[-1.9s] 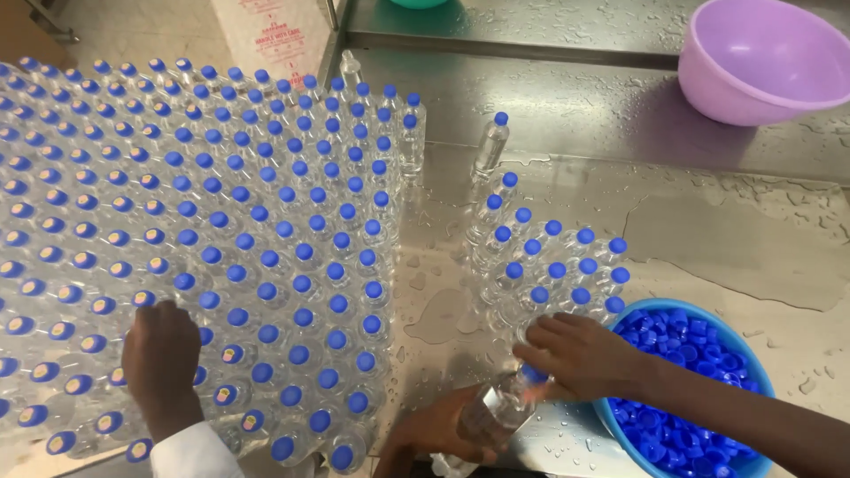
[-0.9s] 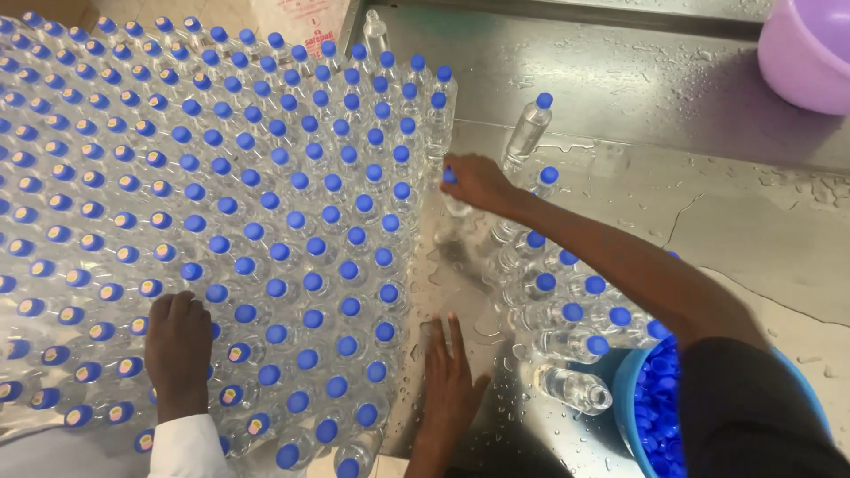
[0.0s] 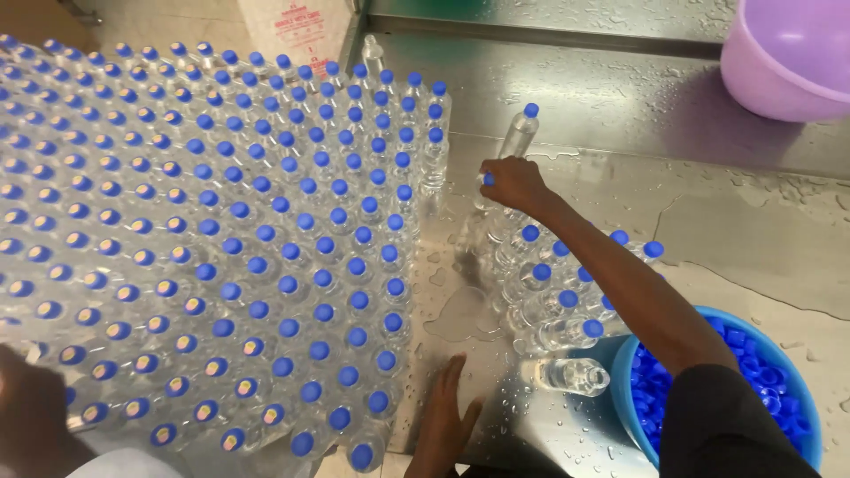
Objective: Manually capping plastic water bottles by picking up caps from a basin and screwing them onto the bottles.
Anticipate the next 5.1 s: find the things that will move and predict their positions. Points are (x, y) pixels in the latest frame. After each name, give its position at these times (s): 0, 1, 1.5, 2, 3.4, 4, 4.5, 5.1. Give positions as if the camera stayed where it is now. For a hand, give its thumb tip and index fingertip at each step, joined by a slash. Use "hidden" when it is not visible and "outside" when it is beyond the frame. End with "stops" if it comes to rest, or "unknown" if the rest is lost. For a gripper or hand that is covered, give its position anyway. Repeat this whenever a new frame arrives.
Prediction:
clear bottle with blue cap: (482, 202) (471, 339) (483, 360) (492, 437) (429, 178) stops
clear bottle with blue cap: (533, 185) (533, 185) (533, 185) (533, 185) hidden (483, 254) (493, 361) (508, 387)
left hand: (480, 399)/(461, 355) (497, 367)/(485, 349) (510, 402)/(493, 358) outside/(506, 458) (500, 403)/(470, 344) (498, 390)/(475, 339) (520, 386)/(491, 336) (516, 423)/(510, 359)
right hand: (485, 189)/(484, 174) (509, 307)/(504, 289) (502, 314)/(482, 306) (540, 411)/(550, 386) (426, 168)/(434, 154) (485, 241)/(482, 226) (521, 350)/(508, 320) (556, 384)/(539, 349)

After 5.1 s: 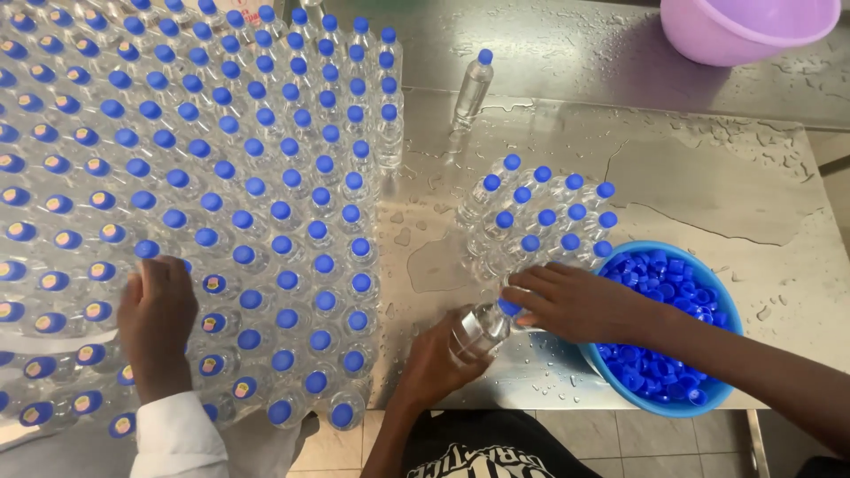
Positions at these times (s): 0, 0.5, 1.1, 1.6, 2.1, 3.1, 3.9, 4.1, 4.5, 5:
clear bottle with blue cap: (478, 333) (497, 383) (467, 300) (399, 176) (391, 162) stops
clear bottle with blue cap: (505, 174) (505, 174) (505, 174) (505, 174) (505, 172) (481, 339) (479, 410) (478, 361) (468, 322) (398, 231)
left hand: (488, 367)/(478, 308) (488, 432)/(511, 389) (459, 329)/(450, 274) (465, 325)/(420, 277) (464, 351)/(428, 301) (499, 363)/(479, 308) (478, 453)/(495, 434) (485, 398)/(485, 342) (455, 329)/(468, 293) (452, 334)/(408, 283)
right hand: (523, 325)/(505, 295) (530, 391)/(522, 346) (480, 252)/(499, 269) (387, 164)/(393, 153) (496, 168)/(522, 167) (509, 315)/(499, 292) (518, 385)/(535, 358) (502, 296)/(534, 314) (501, 276)/(535, 302) (387, 221)/(396, 203)

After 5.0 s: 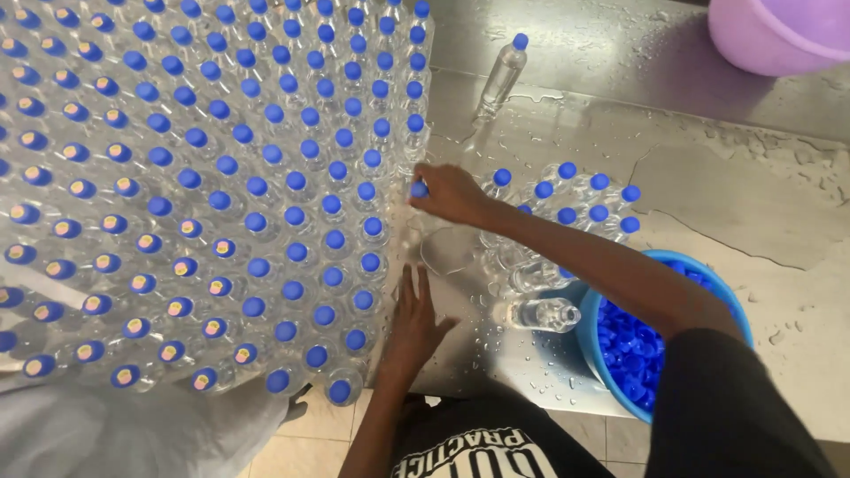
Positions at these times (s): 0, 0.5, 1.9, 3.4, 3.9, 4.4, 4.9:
clear bottle with blue cap: (416, 212) (413, 165) stops
clear bottle with blue cap: (490, 190) (488, 200) (484, 387) (406, 203) stops
clear bottle with blue cap: (509, 228) (509, 228) (509, 228) (509, 228) (503, 246) (482, 294) (473, 295)
left hand: (458, 322)/(420, 266) (459, 367)/(441, 314) (477, 433)/(507, 376) (464, 369)/(439, 311) (493, 328)/(466, 282) (512, 333)/(475, 291) (504, 323)/(465, 300)
right hand: (406, 202)/(416, 184) (489, 191)/(505, 171) (532, 382)/(532, 349) (422, 196)/(423, 170) (502, 240)/(506, 223) (515, 271)/(505, 238) (514, 277)/(506, 262)

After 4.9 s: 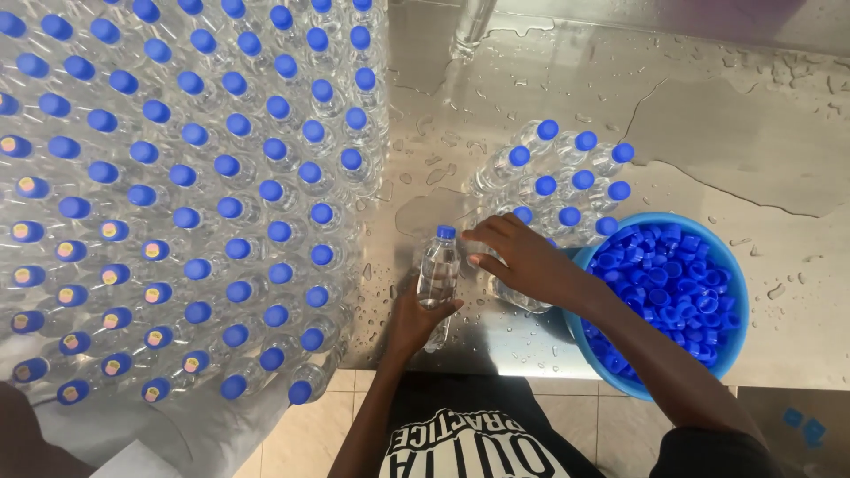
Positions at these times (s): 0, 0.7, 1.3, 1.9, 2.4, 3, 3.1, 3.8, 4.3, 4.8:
clear bottle with blue cap: (437, 274) (450, 309) (456, 341) (454, 352) (433, 383) (370, 254) (361, 223) (358, 215) stops
clear bottle with blue cap: (501, 174) (501, 174) (501, 174) (501, 174) (501, 174) (501, 174) (501, 174) (469, 205) (466, 299) (503, 317)
left hand: (469, 304)/(433, 275) (466, 351)/(449, 289) (463, 380)/(473, 313) (464, 391)/(474, 329) (444, 416)/(453, 381) (438, 324)/(382, 275) (442, 333)/(394, 283) (460, 306)/(425, 257) (484, 333)/(463, 271) (503, 369)/(503, 298)
right hand: (475, 260)/(468, 240) (484, 278)/(471, 264) (492, 326)/(494, 305) (488, 325)/(501, 304) (484, 315)/(509, 333) (369, 240)/(383, 220) (356, 215)/(366, 195) (472, 201)/(484, 177) (502, 291)/(488, 267) (563, 335)/(554, 290)

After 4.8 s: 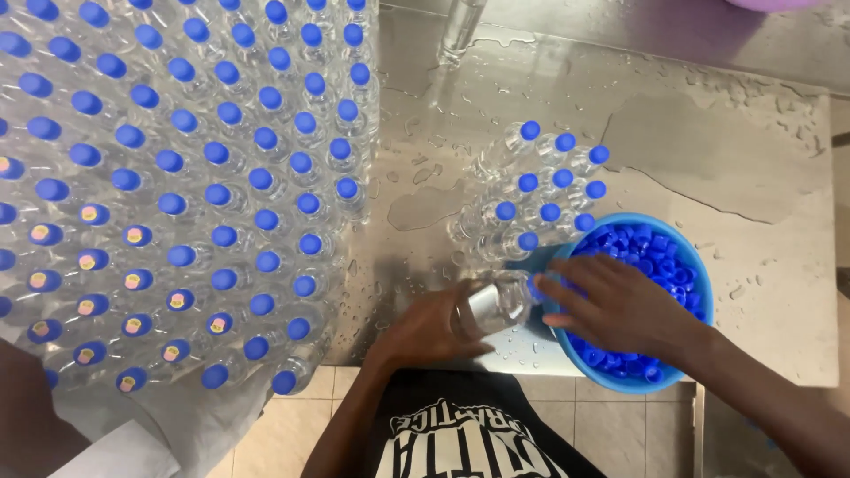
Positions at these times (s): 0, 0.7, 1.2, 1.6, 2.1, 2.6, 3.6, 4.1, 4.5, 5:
clear bottle with blue cap: (489, 304) (486, 407) (467, 339) (367, 277) (348, 240) stops
clear bottle with blue cap: (487, 224) (487, 224) (487, 224) (487, 224) (485, 231) (464, 283) (443, 407) (412, 299) (345, 277) (346, 278)
left hand: (489, 355)/(488, 288) (450, 440)/(477, 432) (457, 359)/(458, 305) (425, 331)/(362, 293) (420, 298)/(384, 272) (482, 319)/(436, 250) (440, 448)/(473, 410) (418, 323)/(390, 282) (384, 294)/(370, 270) (438, 301)/(425, 272)
right hand: (546, 320)/(538, 277) (556, 425)/(554, 375) (508, 284)/(516, 299) (358, 268)/(367, 248) (483, 217)/(493, 194) (476, 291)/(471, 260) (502, 369)/(512, 364) (409, 285)/(419, 272) (359, 277)/(351, 244) (507, 244)/(515, 228)

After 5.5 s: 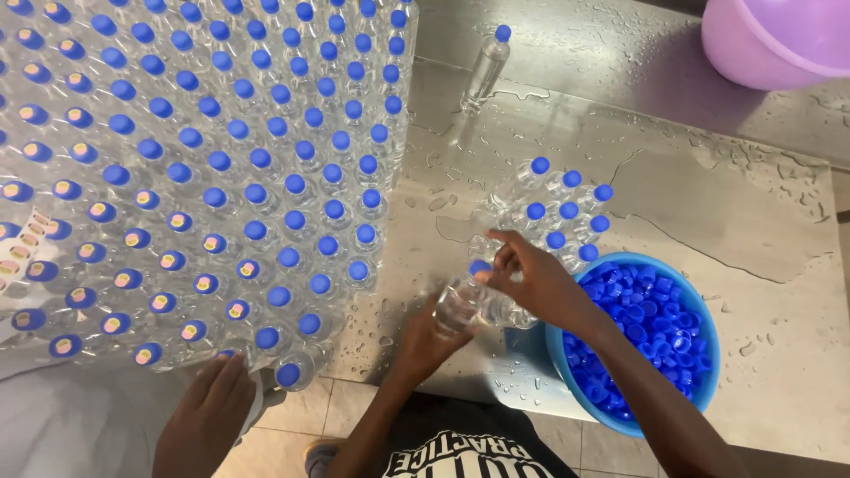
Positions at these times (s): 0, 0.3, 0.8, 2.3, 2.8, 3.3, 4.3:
clear bottle with blue cap: (460, 303) (419, 298) (430, 299) (429, 372) (351, 326) (347, 320) (347, 320)
clear bottle with blue cap: (518, 223) (518, 223) (518, 223) (518, 223) (518, 223) (518, 223) (447, 292)
left hand: (482, 334)/(458, 293) (444, 313)/(429, 305) (462, 320)/(449, 311) (420, 394)/(415, 350) (375, 338)/(373, 314) (434, 347)/(426, 326) (470, 328)/(448, 294)
right hand: (482, 288)/(484, 242) (489, 282)/(497, 236) (473, 277)/(464, 251) (450, 337)/(453, 338) (346, 327)/(357, 293) (560, 283)/(571, 260) (470, 257)/(468, 241)

